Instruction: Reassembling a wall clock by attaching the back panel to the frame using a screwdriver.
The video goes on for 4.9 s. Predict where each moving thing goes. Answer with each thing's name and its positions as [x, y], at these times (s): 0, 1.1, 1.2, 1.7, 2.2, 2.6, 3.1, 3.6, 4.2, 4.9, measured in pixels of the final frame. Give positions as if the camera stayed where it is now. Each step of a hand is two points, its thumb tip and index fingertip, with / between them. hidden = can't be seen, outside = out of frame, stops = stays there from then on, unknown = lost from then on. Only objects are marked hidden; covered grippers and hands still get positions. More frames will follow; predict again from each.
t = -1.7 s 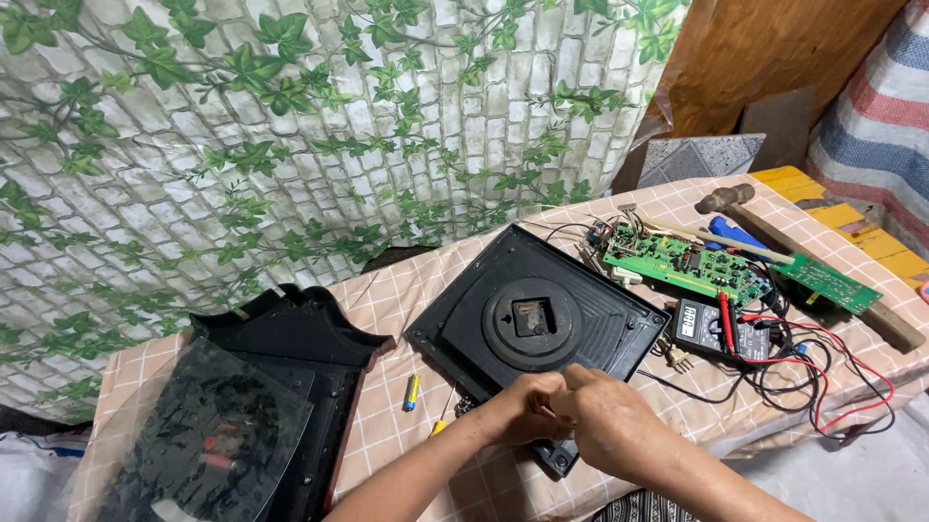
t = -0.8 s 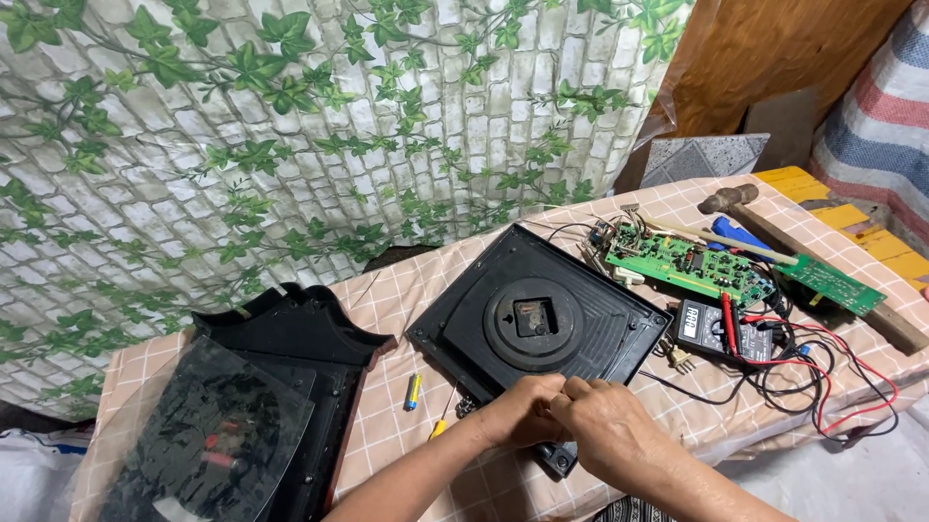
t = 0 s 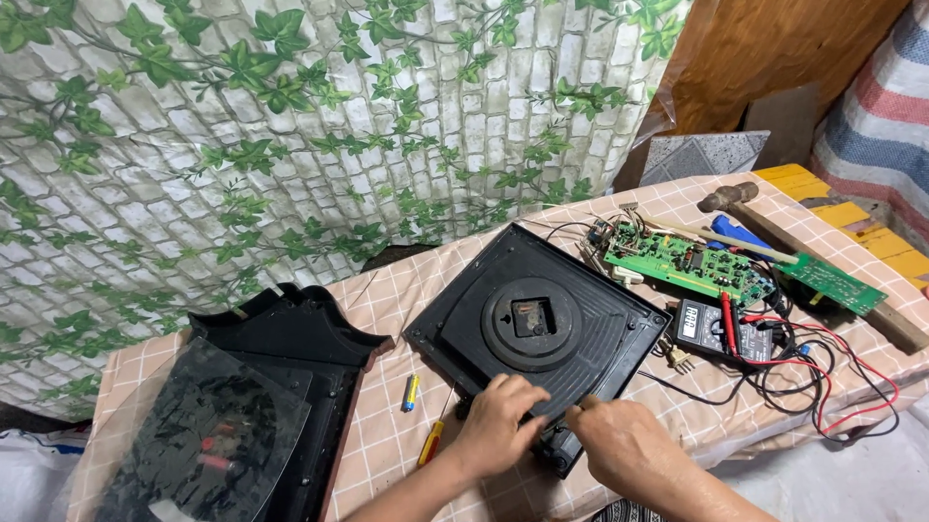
slim metal screwdriver with pale end cap: [557, 421] [570, 432] [595, 445] [607, 447] [609, 444] [608, 445] [613, 440] stops
left hand: [545, 419]/[547, 398] [551, 471]/[549, 430] [550, 467]/[550, 425] [562, 428]/[553, 425] [558, 426]/[556, 425] [542, 417]/[559, 424] [558, 422]/[562, 418] [557, 419]/[562, 419] [426, 388]/[424, 393] [455, 421]/[452, 438]
right hand: [610, 434]/[584, 432] [594, 454]/[578, 423] [606, 467]/[600, 435] [600, 456]/[589, 438] [600, 455]/[591, 436] [598, 455]/[589, 437] [589, 445]/[587, 441] stops

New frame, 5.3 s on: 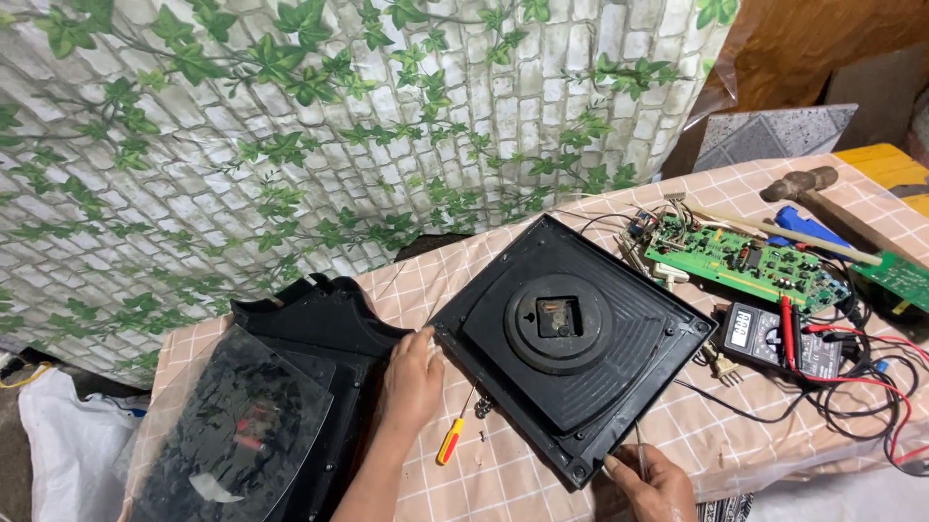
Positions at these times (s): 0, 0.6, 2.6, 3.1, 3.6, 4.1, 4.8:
black square clock back panel: [565, 338] [562, 338] [562, 350] [563, 362] [556, 371] [545, 376] [549, 371]
slim metal screwdriver with pale end cap: [642, 457] [658, 452] hidden [717, 410] [702, 332] [642, 346] [639, 332]
left hand: [435, 356]/[432, 328] [460, 315]/[460, 302] [444, 353]/[429, 345] [441, 366]/[447, 332] [413, 320]/[436, 321] [410, 345]/[432, 337] [415, 342]/[432, 337]
right hand: [608, 459]/[611, 461] [619, 447]/[627, 437] unknown

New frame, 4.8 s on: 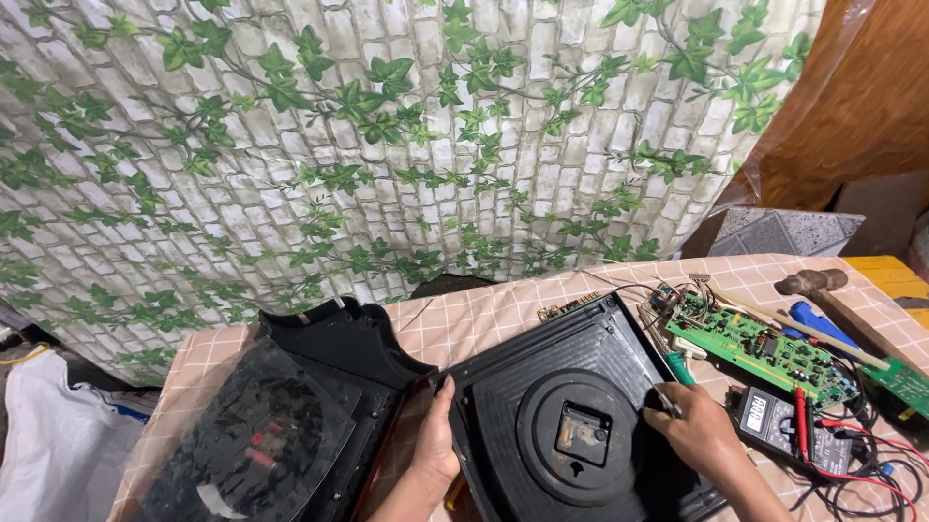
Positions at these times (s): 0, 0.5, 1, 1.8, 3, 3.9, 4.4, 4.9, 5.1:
black square clock back panel: [575, 426] [584, 416] [592, 417] [606, 430] [623, 424] [648, 410] stops
slim metal screwdriver with pale end cap: [665, 400] [657, 382] [637, 440] hidden [730, 392] [683, 477] outside outside [632, 521]
left hand: [451, 378]/[462, 376] [454, 395]/[467, 391] [462, 410]/[482, 402] [457, 433]/[480, 422] [542, 505]/[529, 493] [587, 505]/[572, 498] [598, 503]/[599, 490] [598, 503]/[596, 482] [598, 504]/[605, 483]
right hand: [644, 409]/[659, 386] [641, 392]/[653, 358] [611, 450]/[624, 402] [702, 511]/[713, 478] [705, 400]/[701, 378] outside/[706, 467] outside outside outside

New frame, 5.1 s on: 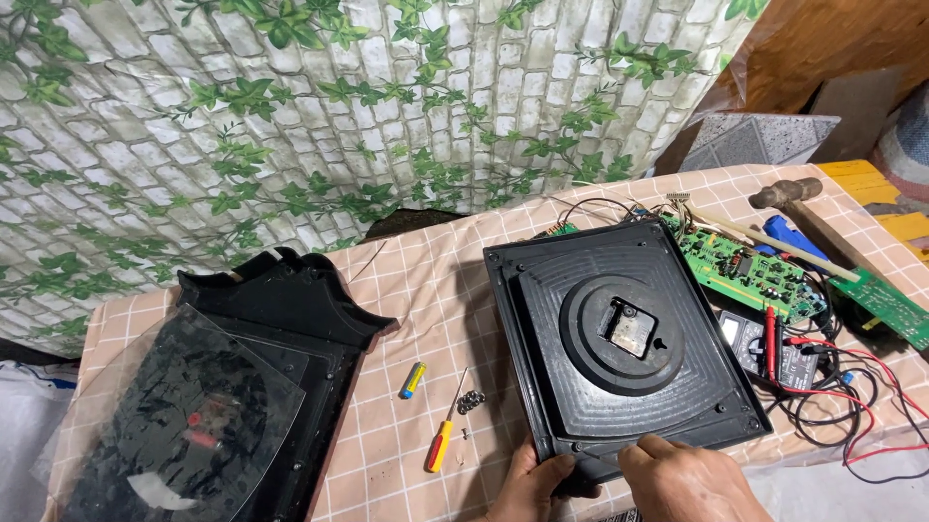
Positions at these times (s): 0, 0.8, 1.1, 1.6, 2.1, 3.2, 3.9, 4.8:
black square clock back panel: [620, 347] [623, 347] [625, 348] [621, 350] [627, 354] [634, 359] stops
slim metal screwdriver with pale end cap: [607, 458] [601, 453] [600, 454] [584, 441] [587, 447] [575, 439] [595, 449] [602, 444]
left hand: [574, 455]/[580, 426] [578, 461]/[582, 433] [580, 469]/[589, 443] [591, 471]/[587, 466] [566, 489]/[561, 507] [590, 456]/[584, 460] [608, 464]/[616, 463] [606, 472]/[607, 470]
right hand: [647, 486]/[644, 473] [643, 478]/[633, 468] [639, 480]/[633, 468] [621, 456]/[600, 442] [625, 458]/[604, 447] [575, 425]/[586, 418] [613, 447]/[621, 436] [643, 469]/[610, 456]

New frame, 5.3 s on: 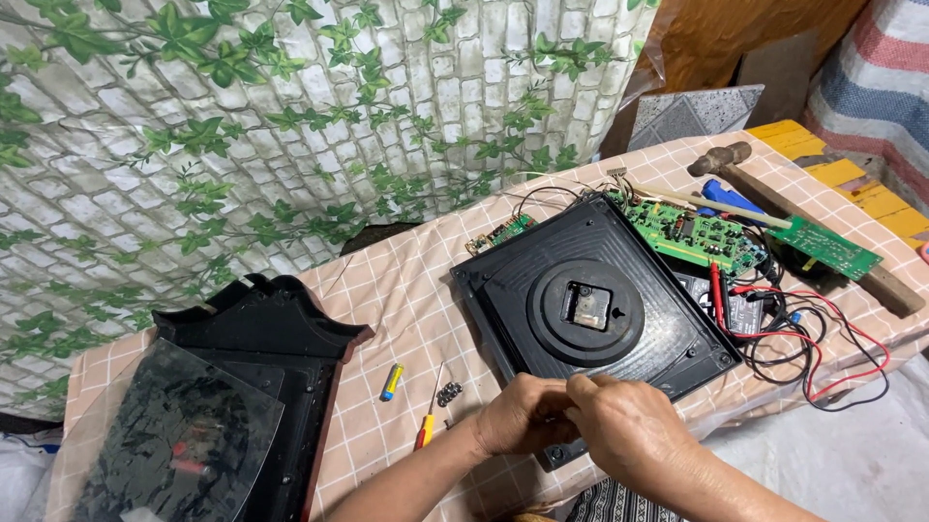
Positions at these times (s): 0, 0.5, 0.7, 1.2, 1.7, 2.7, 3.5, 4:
right hand: [576, 411]/[590, 406] [596, 421]/[574, 406] [572, 412]/[597, 403] [601, 420]/[581, 414] [604, 423]/[581, 408] stops

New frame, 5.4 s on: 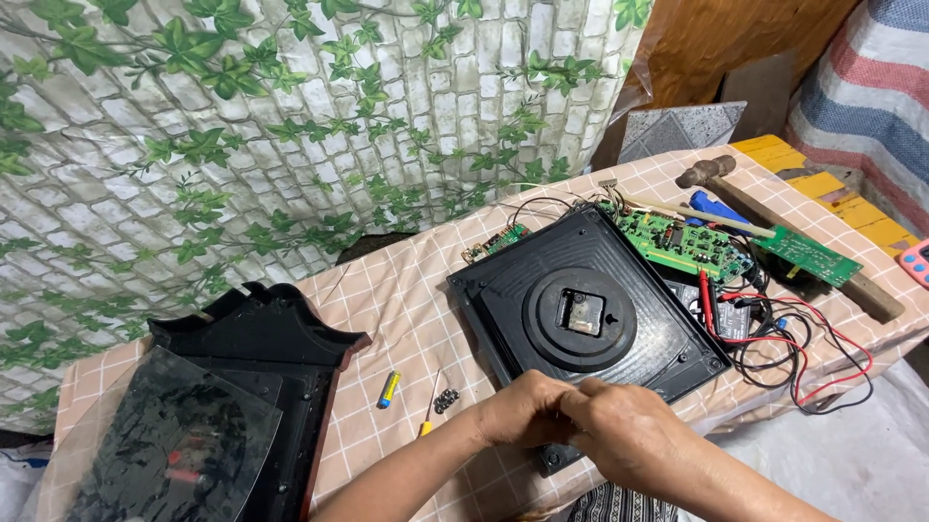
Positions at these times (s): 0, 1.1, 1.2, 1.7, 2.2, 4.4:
left hand: [580, 430]/[575, 431] [577, 434]/[573, 430] [583, 433]/[577, 428] [555, 435]/[559, 407] [586, 418]/[565, 420] [581, 417]/[550, 424]
right hand: [575, 434]/[567, 408] [578, 424]/[576, 409] [580, 419]/[590, 407] [587, 408]/[587, 406] [728, 349]/[730, 344] unknown

